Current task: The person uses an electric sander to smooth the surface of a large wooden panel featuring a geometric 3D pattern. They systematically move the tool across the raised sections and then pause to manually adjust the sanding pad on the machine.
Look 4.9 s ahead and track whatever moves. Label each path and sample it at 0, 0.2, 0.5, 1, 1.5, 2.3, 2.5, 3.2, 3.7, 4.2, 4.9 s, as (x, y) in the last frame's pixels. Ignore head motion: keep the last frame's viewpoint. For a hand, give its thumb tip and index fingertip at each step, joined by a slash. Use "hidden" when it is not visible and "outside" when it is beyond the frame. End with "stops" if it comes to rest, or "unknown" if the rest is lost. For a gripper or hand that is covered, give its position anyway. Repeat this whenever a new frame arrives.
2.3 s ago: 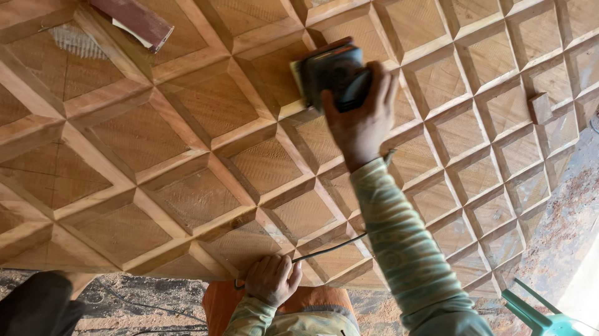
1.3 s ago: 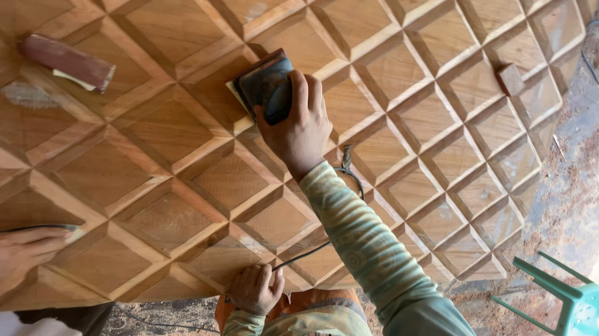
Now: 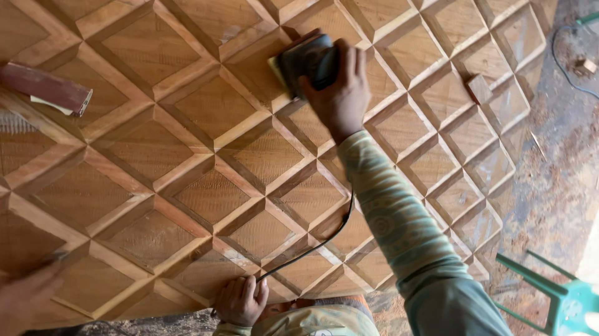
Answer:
blue electric palm sander with black cord: (307, 64) (326, 43) (344, 62) (405, 115) (338, 128) (340, 114) (325, 122) (313, 122) (326, 115) (339, 103) (311, 118)
left hand: (263, 278)/(253, 279) (258, 277)/(247, 278) (255, 279)/(244, 270) (325, 307)/(327, 302) (302, 286)/(299, 286) (290, 268)/(282, 266) (289, 269)/(282, 266) (286, 268)/(280, 266) stops
right hand: (306, 78)/(339, 40) (325, 55)/(357, 18) (349, 72)/(382, 37) (417, 130)/(448, 109) (339, 146)/(367, 121) (339, 128)/(368, 104) (323, 138)/(352, 114) (310, 139)/(338, 115) (321, 128)/(354, 106) (334, 114)/(367, 92) (304, 138)/(332, 112)

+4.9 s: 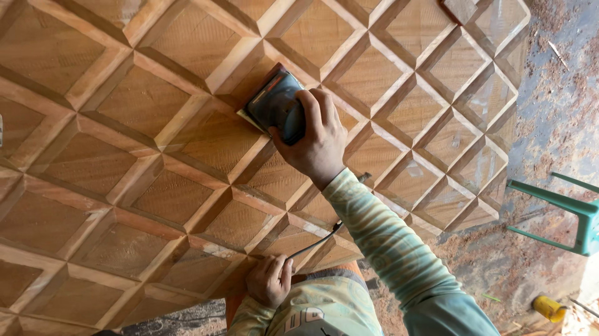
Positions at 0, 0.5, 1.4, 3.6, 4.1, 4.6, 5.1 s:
blue electric palm sander with black cord: (277, 105) (343, 44) (335, 72) (379, 29) (378, 27) (378, 24) (382, 11)
left hand: (289, 261)/(284, 257) (312, 237)/(308, 239) (318, 242)/(312, 238) (347, 196)/(339, 195) (346, 196)/(338, 194) stops
right hand: (276, 129)/(299, 93) (346, 59)/(373, 19) (334, 86)/(368, 57) (379, 39)/(420, 7) unknown

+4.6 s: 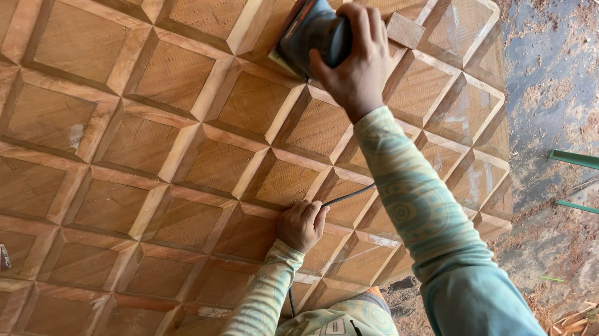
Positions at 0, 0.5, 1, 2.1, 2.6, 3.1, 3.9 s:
blue electric palm sander with black cord: (314, 39) (322, 24) (325, 20) hidden outside outside outside
left hand: (327, 207)/(320, 207) (327, 203)/(319, 203) (327, 204)/(319, 204) (340, 186)/(336, 188) (331, 185)/(327, 187) stops
right hand: (318, 50)/(341, 14) (330, 32)/outside (332, 19)/outside unknown

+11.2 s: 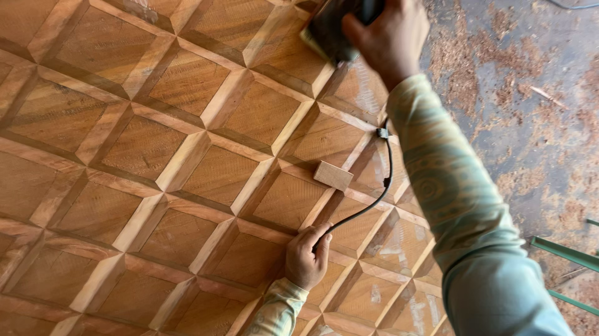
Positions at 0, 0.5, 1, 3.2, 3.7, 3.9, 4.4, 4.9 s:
blue electric palm sander with black cord: (341, 26) (357, 26) (372, 25) hidden hidden hidden (364, 41) (396, 194)
left hand: (327, 233)/(329, 223) (325, 237)/(326, 225) (314, 236)/(314, 222) (313, 235)/(312, 223) (310, 235)/(309, 223) (312, 235)/(311, 223) (312, 233)/(313, 222) (307, 243)/(304, 232)

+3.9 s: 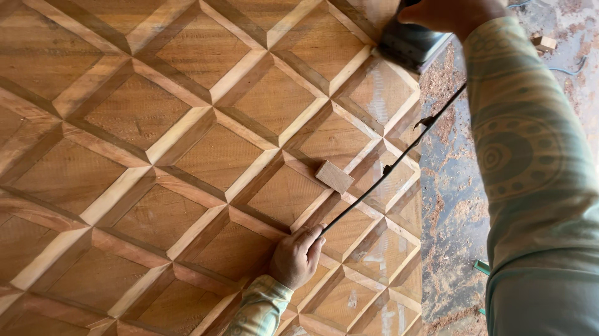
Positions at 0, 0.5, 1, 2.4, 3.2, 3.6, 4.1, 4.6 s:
blue electric palm sander with black cord: hidden (411, 55) (429, 208) (430, 328) outside outside outside outside
left hand: (322, 238)/(321, 226) (321, 236)/(322, 225) (311, 246)/(308, 234) outside/(423, 321) outside outside outside outside

